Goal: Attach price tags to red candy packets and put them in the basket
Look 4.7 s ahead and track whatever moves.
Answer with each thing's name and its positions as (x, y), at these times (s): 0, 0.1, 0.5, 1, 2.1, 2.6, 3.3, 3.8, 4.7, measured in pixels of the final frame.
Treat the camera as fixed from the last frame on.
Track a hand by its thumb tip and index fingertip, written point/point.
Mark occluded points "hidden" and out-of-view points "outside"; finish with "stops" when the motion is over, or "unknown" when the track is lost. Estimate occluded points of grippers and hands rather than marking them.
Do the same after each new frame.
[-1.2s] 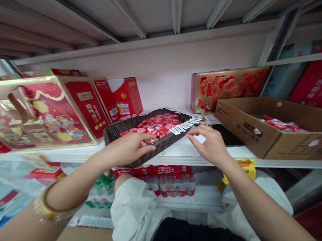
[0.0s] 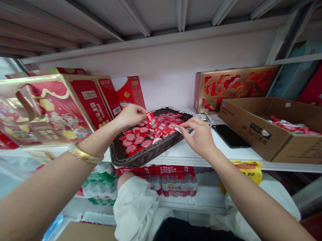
red candy packet: (151, 120) (154, 118) (203, 156) (210, 185) (205, 182) (204, 180) (205, 176) (225, 166) hidden
white barcode price tag: (179, 130) (181, 129) (216, 144) (210, 163) (208, 179) (207, 180) (208, 176) (228, 165) hidden
left hand: (147, 117)/(149, 119) (148, 116)/(147, 116) (196, 156)/(188, 148) (204, 173)/(224, 190) (211, 181)/(211, 173) (212, 180)/(211, 172) (210, 177)/(204, 171) (218, 168)/(209, 163) (255, 148)/(266, 143)
right hand: (181, 128)/(179, 130) (186, 125)/(184, 127) (222, 150)/(218, 148) (218, 168)/(218, 167) (219, 178)/(209, 179) (210, 175)/(208, 173) (213, 170)/(212, 171) (238, 162)/(235, 160) (293, 116)/(290, 115)

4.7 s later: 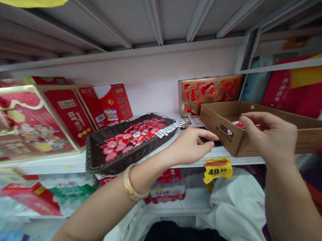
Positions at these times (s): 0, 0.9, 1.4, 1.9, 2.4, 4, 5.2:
red candy packet: hidden hidden (137, 123) (172, 169) (173, 174) (176, 171) hidden
white barcode price tag: hidden (159, 135) (170, 132) (187, 156) (177, 171) (179, 171) hidden
left hand: (212, 147)/(221, 143) (145, 139)/(147, 132) (136, 122)/(145, 125) (168, 166)/(178, 163) (177, 168)/(184, 169) (177, 171)/(176, 162) unknown
right hand: (241, 118)/(241, 118) (161, 139)/(161, 139) (174, 133)/(172, 134) (194, 159)/(193, 154) (186, 168)/(177, 168) (184, 165)/(183, 164) (258, 110)/(259, 104)

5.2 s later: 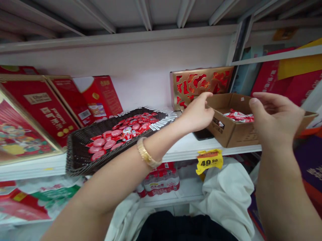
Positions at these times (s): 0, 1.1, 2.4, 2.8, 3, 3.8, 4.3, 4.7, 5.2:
red candy packet: hidden (147, 127) (168, 167) (170, 171) (169, 171) (170, 170) (170, 171) (170, 171) (203, 142)
white barcode price tag: hidden (154, 129) (178, 159) (174, 168) (173, 167) (174, 169) (173, 171) (173, 170) (206, 140)
right hand: (249, 101)/(250, 95) (155, 133)/(154, 131) (184, 159)/(182, 155) (179, 167)/(175, 166) (179, 168)/(173, 167) (178, 164)/(178, 166) (175, 166)/(178, 166) (177, 165)/(178, 166) (213, 136)/(213, 135)

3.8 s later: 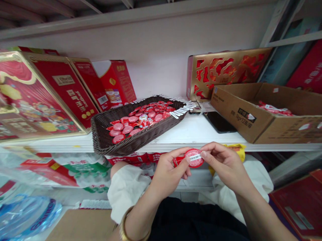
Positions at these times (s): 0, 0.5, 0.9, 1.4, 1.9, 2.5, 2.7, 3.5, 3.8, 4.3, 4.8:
red candy packet: (191, 159) (191, 160) (191, 160) (232, 132) hidden hidden hidden hidden hidden hidden hidden
white barcode price tag: (195, 158) (194, 160) (194, 159) (237, 131) hidden hidden hidden hidden hidden hidden hidden
red candy packet: hidden hidden hidden hidden hidden hidden hidden (163, 112) (188, 149) (185, 151) (184, 154)
white barcode price tag: hidden hidden hidden hidden hidden (174, 115) (174, 115) (197, 115) (206, 132) (195, 151) (191, 155)
left hand: (194, 158)/(194, 151) (194, 158)/(194, 152) (194, 159)/(194, 153) (223, 135)/(219, 125) (239, 117)/(242, 105) (165, 121)/(163, 120) (166, 120)/(164, 119) (171, 112)/(170, 122) (192, 148)/(193, 144) (189, 155)/(188, 150) (189, 151)/(189, 148)
right hand: (201, 153)/(199, 155) (197, 155)/(199, 155) (199, 155)/(199, 155) (247, 127)/(245, 126) (282, 93)/(287, 85) (178, 120)/(177, 119) (176, 120)/(176, 119) (204, 116)/(204, 118) (212, 139)/(213, 134) (202, 156)/(202, 154) (198, 157)/(195, 153)

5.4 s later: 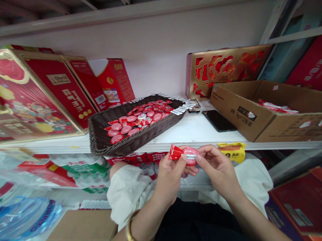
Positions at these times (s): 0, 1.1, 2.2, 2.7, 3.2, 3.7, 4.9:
red candy packet: hidden hidden hidden hidden hidden (152, 115) (183, 159)
white barcode price tag: hidden hidden hidden hidden (174, 112) (173, 108) (195, 158)
left hand: (188, 153)/(190, 150) (190, 156)/(188, 151) (252, 98)/(253, 88) (158, 116)/(156, 116) (161, 120)/(159, 117) (153, 121)/(154, 116) (177, 156)/(182, 147)

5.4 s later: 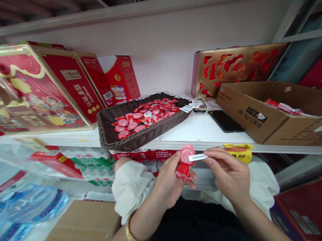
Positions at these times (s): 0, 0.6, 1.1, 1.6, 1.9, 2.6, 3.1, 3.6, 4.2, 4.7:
red candy packet: (186, 161) (191, 168) (193, 166) (194, 163) (195, 163) (230, 139) hidden hidden hidden hidden
white barcode price tag: (198, 157) (194, 164) (197, 163) (197, 163) (199, 162) (234, 139) hidden hidden hidden hidden
red candy packet: hidden hidden hidden hidden hidden hidden hidden hidden (149, 117) (167, 107)
white barcode price tag: hidden hidden hidden hidden hidden hidden hidden hidden (184, 109) (199, 104)
left hand: (182, 150)/(191, 159) (193, 157)/(198, 165) (199, 165)/(203, 162) (197, 165)/(203, 158) (197, 164)/(204, 157) (218, 145)/(214, 141) (263, 106)/(259, 95) (153, 120)/(152, 116) (155, 124)/(147, 117) (163, 110)/(164, 104)
right hand: (204, 159)/(202, 158) (205, 159)/(195, 159) (206, 155)/(201, 153) (200, 157)/(200, 157) (203, 155)/(200, 158) (242, 135)/(240, 133) (299, 92)/(309, 86) (194, 113)/(194, 112) (186, 110)/(185, 112) (208, 106)/(205, 107)

